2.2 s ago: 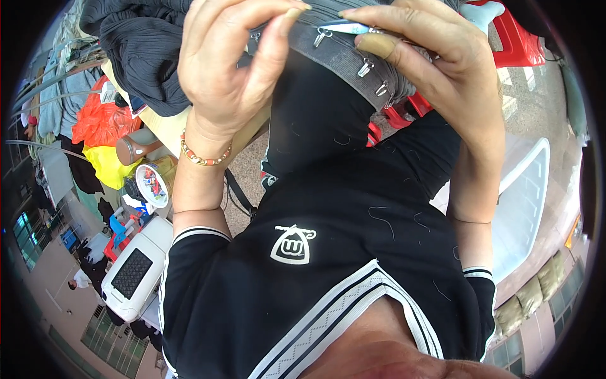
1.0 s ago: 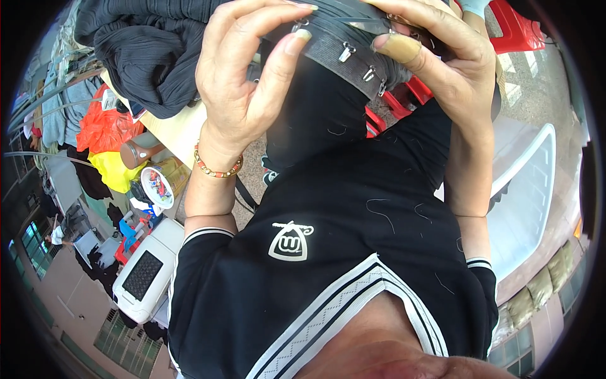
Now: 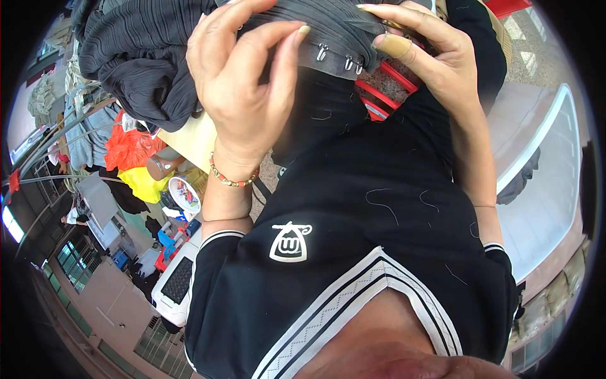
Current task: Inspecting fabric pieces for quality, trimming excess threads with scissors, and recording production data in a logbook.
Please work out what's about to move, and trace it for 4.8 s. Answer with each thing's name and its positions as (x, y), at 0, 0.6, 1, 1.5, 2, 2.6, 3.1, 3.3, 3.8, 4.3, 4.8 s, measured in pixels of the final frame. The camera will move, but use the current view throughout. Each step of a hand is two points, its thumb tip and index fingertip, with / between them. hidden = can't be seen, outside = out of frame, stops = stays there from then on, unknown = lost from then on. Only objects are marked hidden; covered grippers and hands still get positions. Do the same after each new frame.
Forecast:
metal thread snips: (388, 24) (333, 30) (328, 26) (325, 25) (322, 24) (325, 26) (343, 22) (345, 27) (335, 32) (372, 24) (374, 36)
gray ribbed garment with metal hooks: (331, 30) (313, 38) (310, 39) (307, 38) (306, 37) (304, 37) (307, 35) (307, 34) (305, 37) (310, 33) (297, 33)
left hand: (292, 34)/(292, 21) (250, 29)/(256, 17) (257, 18)/(263, 11) (255, 19)/(256, 6) (253, 15)/outside (253, 18)/(253, 1) (228, 27)/outside (262, 16)/outside (256, 19)/outside (231, 25)/(226, 4) (199, 52)/(188, 37)
right hand: (373, 45)/(363, 9) (335, 43)/(320, 5) (331, 40)/(315, 9) (328, 41)/(311, 5) (323, 40)/(307, 7) (325, 43)/(310, 7) (343, 41)/(327, 3) (347, 45)/(330, 7) (339, 50)/(320, 11) (361, 46)/(346, 4) (369, 52)/(349, 18)

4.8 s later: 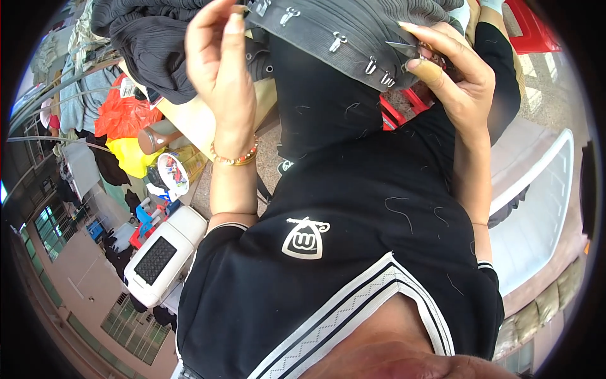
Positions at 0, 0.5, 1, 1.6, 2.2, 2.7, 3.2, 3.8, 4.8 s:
metal thread snips: (419, 51) (425, 49) (430, 46) (393, 42) (404, 21) (374, 4) outside outside (343, 3)
gray ribbed garment with metal hooks: (346, 27) (364, 29) (380, 31) (370, 47) (361, 20) (351, 23) (326, 20) (327, 10) (323, 34)
left hand: (232, 21)/(224, 1) (337, 57)/(319, 20) (353, 43)/(359, 22) (317, 16)/(322, 5) outside outside (232, 27)/(226, 21) (258, 29)/(255, 8) (289, 39)/(276, 10)

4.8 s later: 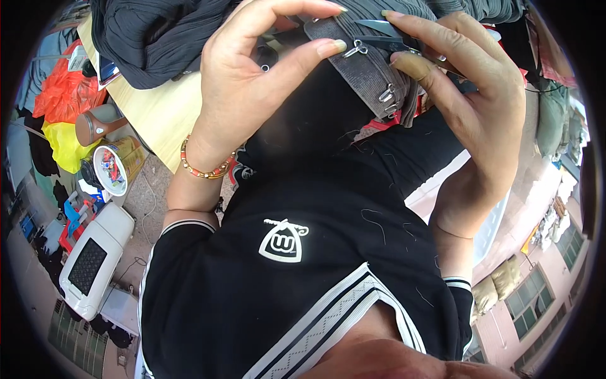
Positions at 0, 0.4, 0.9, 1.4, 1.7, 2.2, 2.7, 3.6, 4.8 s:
metal thread snips: (402, 41) (406, 37) (428, 41) (439, 54) (445, 62) (421, 67) (404, 54) (436, 99) (421, 102)
gray ribbed garment with metal hooks: (367, 59) (368, 59) (381, 58) (383, 51) (393, 58) (378, 61) (374, 65) (388, 75) (390, 87)
left hand: (322, 47)/(327, 12) (329, 44)/(333, 14) (337, 38)/(331, 27) (348, 61)/(359, 17) (361, 61)/(382, 26) (326, 28)/(335, 18) (303, 11)/(316, 1) (359, 85)/(375, 62) (340, 56)/(345, 44)
right hand: (405, 68)/(393, 18) (394, 68)/(389, 14) (400, 66)/(409, 12) (417, 71)/(428, 31) (427, 78)/(434, 37) (409, 91)/(415, 46) (403, 71)/(410, 28) (416, 112)/(432, 77) (410, 115)/(430, 74)

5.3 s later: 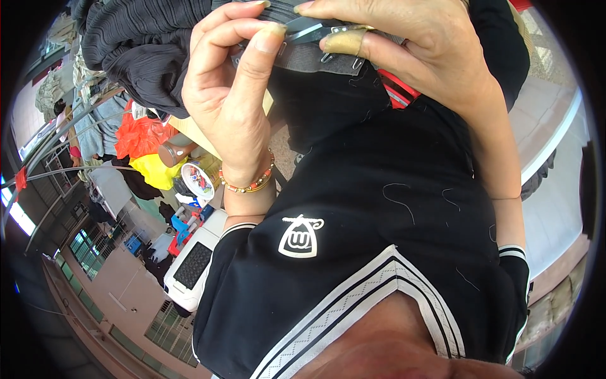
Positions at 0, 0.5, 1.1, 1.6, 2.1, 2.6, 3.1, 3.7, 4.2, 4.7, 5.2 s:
metal thread snips: (331, 28) (372, 21) (360, 27) (353, 32) (349, 29) (354, 25) (352, 29) (332, 21) outside outside (369, 30)
gray ribbed garment with metal hooks: (308, 43) (314, 29) (311, 31) (306, 31) (306, 30) (306, 31) (306, 31) (304, 32) (310, 20) (324, 18) (314, 38)
left hand: (249, 37)/(252, 24) (257, 18)/outside (246, 20)/outside (247, 20)/outside unknown
right hand: (339, 48)/(318, 5) (376, 45)/outside (366, 49)/(343, 1) (362, 56)/(337, 8) (355, 53)/(330, 2) (358, 49)/outside (357, 47)/(334, 3) (348, 40)/outside (356, 23)/outside (367, 24)/outside (362, 53)/outside

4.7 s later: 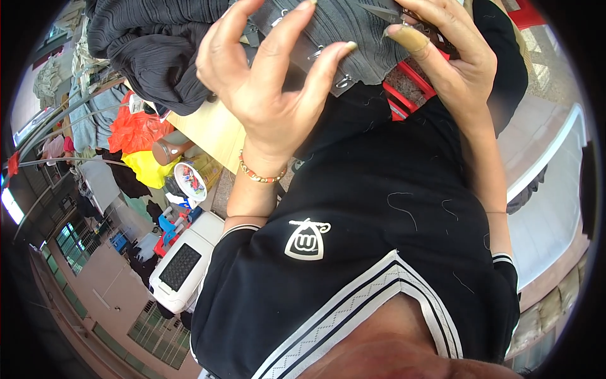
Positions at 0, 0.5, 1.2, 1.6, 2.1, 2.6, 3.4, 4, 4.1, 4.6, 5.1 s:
metal thread snips: (401, 16) (388, 45) (352, 51) (373, 55) (368, 57) (440, 23) outside outside outside hidden outside
gray ribbed garment with metal hooks: (346, 28) (335, 47) (330, 60) (334, 56) (334, 65) (356, 10) outside outside outside (347, 19) (347, 19)
bundle of dark charcoal ribbed garments: (156, 55) (156, 55) (156, 55) (156, 55) (156, 55) (156, 55) (156, 55) (156, 55) (156, 55) (172, 45) outside
left hand: (335, 52)/(316, 11) (302, 49)/(304, 44) (300, 41)/(301, 44) (291, 35)/(291, 14) (295, 41)/(294, 16) (334, 60)/(329, 19) (352, 30)/outside (348, 29)/outside (349, 26)/outside (184, 44)/(141, 57) outside
right hand: (385, 39)/outside (379, 67)/(373, 12) (369, 76)/(353, 32) (377, 78)/(365, 30) (371, 78)/(358, 35) (422, 30)/outside (450, 0)/outside outside outside unknown

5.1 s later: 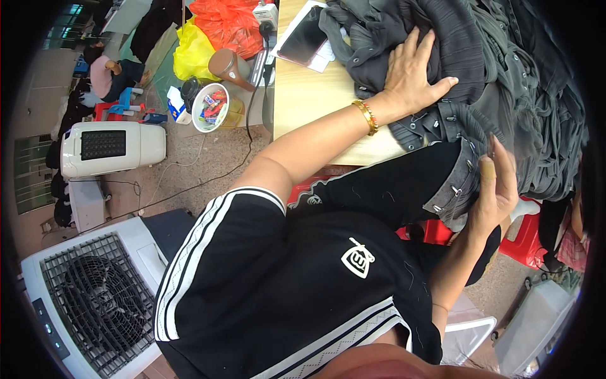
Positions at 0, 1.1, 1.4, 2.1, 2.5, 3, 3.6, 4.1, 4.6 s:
metal thread snips: (491, 156) (459, 131) (456, 130) (456, 140) (455, 134) (444, 136) (412, 116) (339, 93) (346, 105)
bundle of dark charcoal ribbed garments: (421, 47) (408, 54) (408, 54) (408, 54) (408, 54) (408, 54) (408, 54) (416, 55) (409, 54)
left hand: (454, 86)/(426, 33) (354, 144)/(370, 120) (352, 143)/(369, 119) (351, 146)/(367, 121) (354, 145)/(370, 120) (359, 145)/(374, 122) (362, 155)/(378, 126) (359, 173)/(371, 164) (252, 62)/(249, 59)
right hand: (481, 159)/(493, 137) (452, 140)/(458, 120) (455, 141)/(460, 122) (449, 146)/(457, 125) (448, 141)/(454, 119) (442, 146)/(442, 125) (419, 129)/(410, 106) (347, 92)/(333, 80) (357, 110)/(346, 97)

